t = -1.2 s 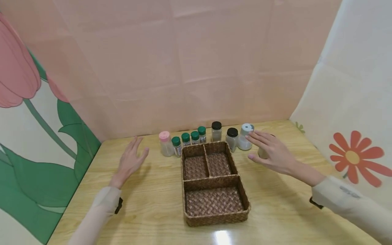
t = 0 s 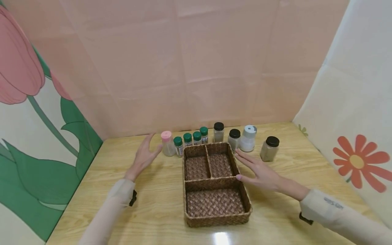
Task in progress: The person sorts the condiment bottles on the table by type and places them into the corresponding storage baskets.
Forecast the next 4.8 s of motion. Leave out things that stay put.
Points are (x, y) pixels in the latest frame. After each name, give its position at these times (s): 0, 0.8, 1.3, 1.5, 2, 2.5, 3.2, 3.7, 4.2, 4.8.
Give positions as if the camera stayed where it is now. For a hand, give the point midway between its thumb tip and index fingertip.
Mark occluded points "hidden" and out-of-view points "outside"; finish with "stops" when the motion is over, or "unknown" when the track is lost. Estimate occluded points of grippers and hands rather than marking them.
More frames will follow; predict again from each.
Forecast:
clear bottle with pink cap: (168, 144) (168, 144) (168, 144) (169, 143) (169, 144) (168, 144) (163, 141) (159, 138) stops
left hand: (168, 138) (173, 134) (175, 133) (177, 133) (179, 134) (177, 135) (172, 131) (169, 129) stops

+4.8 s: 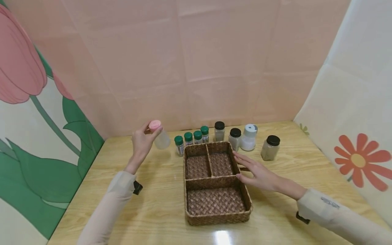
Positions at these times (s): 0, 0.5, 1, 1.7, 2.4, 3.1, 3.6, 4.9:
clear bottle with pink cap: (159, 135) (162, 132) (171, 134) (181, 137) (191, 143) (196, 148) (196, 151) (196, 155)
left hand: (169, 126) (171, 123) (180, 123) (191, 126) (202, 131) (207, 138) (208, 142) (209, 146)

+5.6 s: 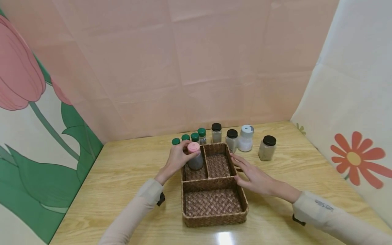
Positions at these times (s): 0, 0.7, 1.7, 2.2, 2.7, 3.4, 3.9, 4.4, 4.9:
left hand: (207, 148) (207, 148) (196, 139) (192, 139) (190, 137) (188, 137) (189, 137) (189, 139) (189, 140)

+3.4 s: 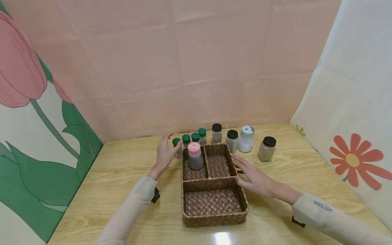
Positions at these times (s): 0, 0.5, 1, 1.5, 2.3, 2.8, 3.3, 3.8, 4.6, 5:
small green-capped spice bottle: (178, 147) (178, 147) (178, 147) (178, 147) (177, 148) (174, 145) (173, 141) (173, 137) (175, 131) (181, 127)
left hand: (188, 137) (189, 137) (189, 139) (189, 141) (189, 141) (186, 138) (184, 134) (185, 129) (187, 122) (192, 119)

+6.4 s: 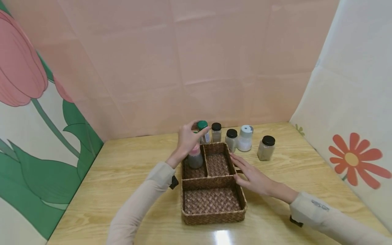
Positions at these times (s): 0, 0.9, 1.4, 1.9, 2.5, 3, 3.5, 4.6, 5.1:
small green-capped spice bottle: (204, 132) (209, 139) (210, 141) (211, 145) (210, 148) (213, 152) (212, 154) stops
left hand: (217, 125) (222, 131) (224, 134) (225, 137) (224, 144) (226, 147) (224, 152) (228, 142) (221, 132)

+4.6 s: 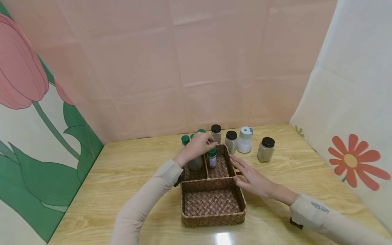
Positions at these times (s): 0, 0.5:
left hand: (228, 144) (220, 134)

